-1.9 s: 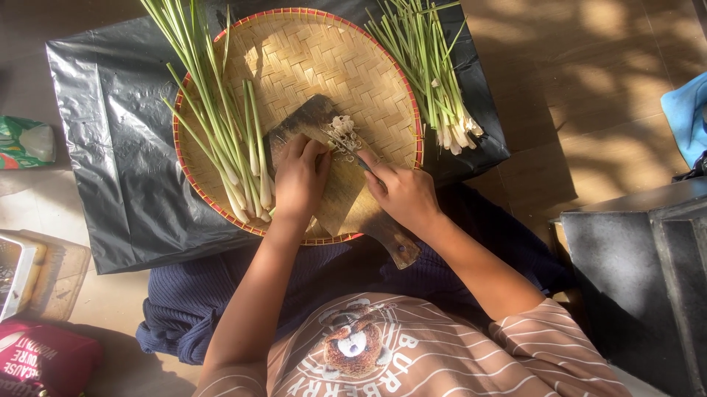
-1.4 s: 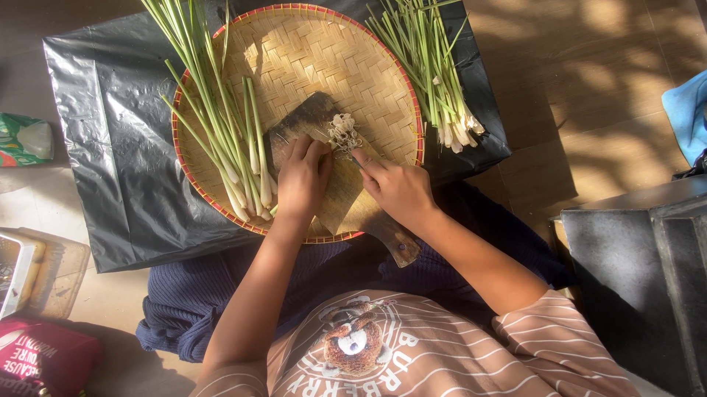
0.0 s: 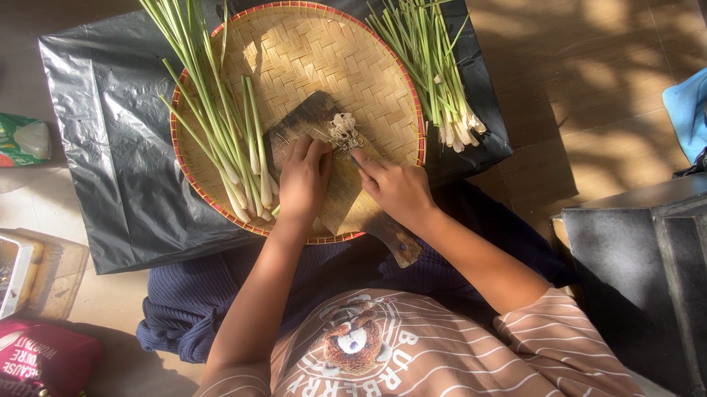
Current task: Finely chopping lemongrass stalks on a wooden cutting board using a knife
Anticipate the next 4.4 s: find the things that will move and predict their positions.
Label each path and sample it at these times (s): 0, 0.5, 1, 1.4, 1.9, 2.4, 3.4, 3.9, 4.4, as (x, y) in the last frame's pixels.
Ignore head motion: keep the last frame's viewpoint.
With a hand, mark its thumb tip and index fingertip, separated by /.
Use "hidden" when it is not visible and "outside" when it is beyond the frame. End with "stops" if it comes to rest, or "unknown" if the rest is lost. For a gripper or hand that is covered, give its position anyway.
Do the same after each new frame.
small dark-handled knife: (348, 152) (362, 165) (353, 153) (352, 156) (348, 154) (358, 160) (342, 149) (346, 154) (353, 157)
right hand: (365, 171)/(353, 151) (381, 183)/(375, 166) (369, 168)/(356, 146) (368, 171)/(355, 149) (366, 171)/(353, 149) (373, 174)/(370, 162) (358, 166)/(355, 153) (362, 169)/(355, 155) (372, 174)/(366, 160)

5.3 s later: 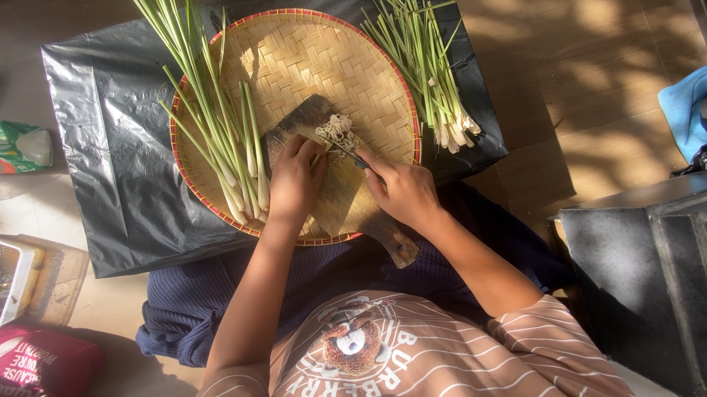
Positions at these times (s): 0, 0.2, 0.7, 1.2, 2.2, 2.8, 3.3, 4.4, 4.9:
small dark-handled knife: (353, 157) (352, 156) (350, 155) (347, 158) (352, 160) (347, 159) (334, 151) (347, 161) (348, 162)
left hand: (324, 156)/(321, 152) (322, 156)/(320, 153) (321, 155)/(318, 154) (323, 156)/(320, 155) (320, 153)/(317, 153) (324, 154)/(319, 160) stops
right hand: (372, 171)/(359, 153) (369, 171)/(356, 152) (366, 171)/(352, 148) (364, 175)/(349, 152) (368, 175)/(358, 154) (363, 174)/(351, 154) (349, 165)/(337, 146) (365, 175)/(351, 156) (364, 178)/(353, 158)

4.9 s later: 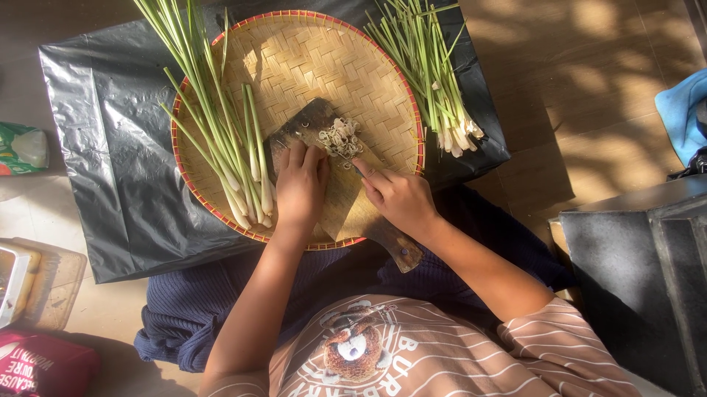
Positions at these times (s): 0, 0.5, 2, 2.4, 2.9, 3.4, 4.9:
small dark-handled knife: (350, 164) (336, 154) (358, 170) (353, 163) (350, 163) (342, 160) (353, 162)
right hand: (366, 180)/(356, 160) (353, 169)/(340, 148) (374, 188)/(369, 174) (367, 176)/(357, 157) (367, 176)/(353, 158) (360, 175)/(348, 159) (367, 178)/(357, 160)

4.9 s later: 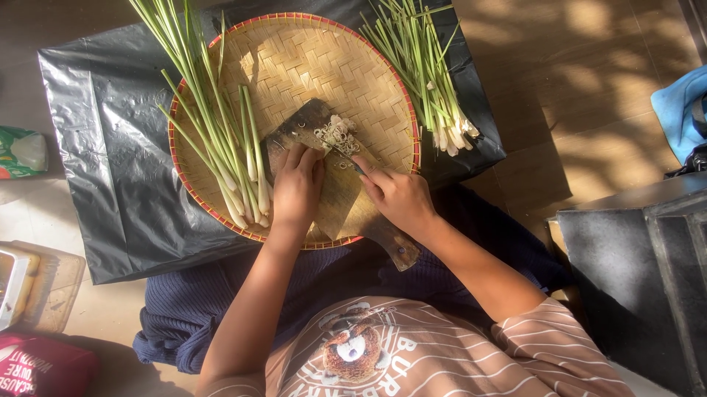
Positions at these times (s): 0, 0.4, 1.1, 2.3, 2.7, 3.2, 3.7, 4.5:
small dark-handled knife: (351, 162) (350, 163) (338, 156) (349, 163) (354, 170) (352, 164) (350, 163) (356, 169)
right hand: (366, 178)/(355, 160) (365, 180)/(354, 161) (353, 170)/(345, 156) (363, 179)/(354, 161) (366, 188)/(365, 179) (366, 181)/(357, 162) (368, 179)/(356, 159) (371, 188)/(364, 173)

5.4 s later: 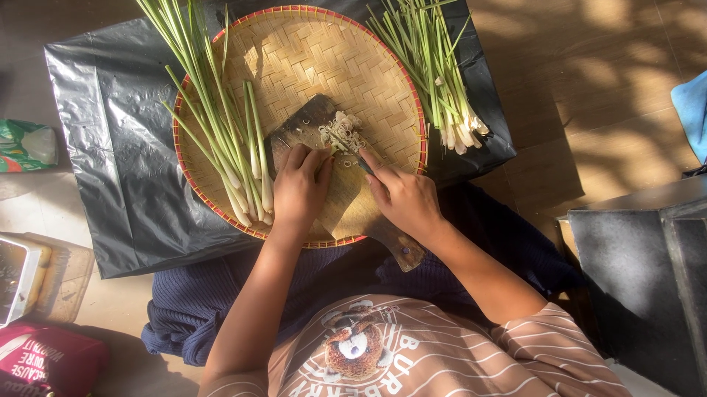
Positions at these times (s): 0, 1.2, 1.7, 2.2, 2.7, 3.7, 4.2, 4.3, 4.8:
small dark-handled knife: (357, 158) (356, 162) (355, 162) (352, 161) (364, 170) (355, 166) (349, 160) (364, 171) (354, 164)
right hand: (374, 179)/(361, 153) (371, 180)/(359, 161) (371, 180)/(361, 162) (368, 178)/(357, 158) (380, 189)/(379, 181) (371, 185)/(361, 166) (368, 180)/(358, 161) (379, 190)/(378, 180) (371, 183)/(357, 164)

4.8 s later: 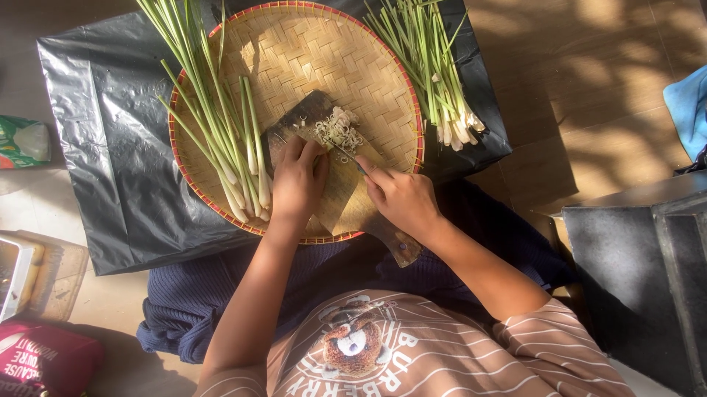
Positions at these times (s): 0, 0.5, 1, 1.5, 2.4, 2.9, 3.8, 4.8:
small dark-handled knife: (353, 161) (351, 159) (337, 151) (355, 164) (360, 167) (357, 155) (350, 157) (347, 155)
right hand: (370, 180)/(357, 161) (369, 180)/(356, 160) (354, 170)/(344, 151) (370, 182)/(368, 173) (377, 185)/(373, 175) (371, 171)/(360, 142) (369, 175)/(354, 152) (367, 175)/(354, 157)

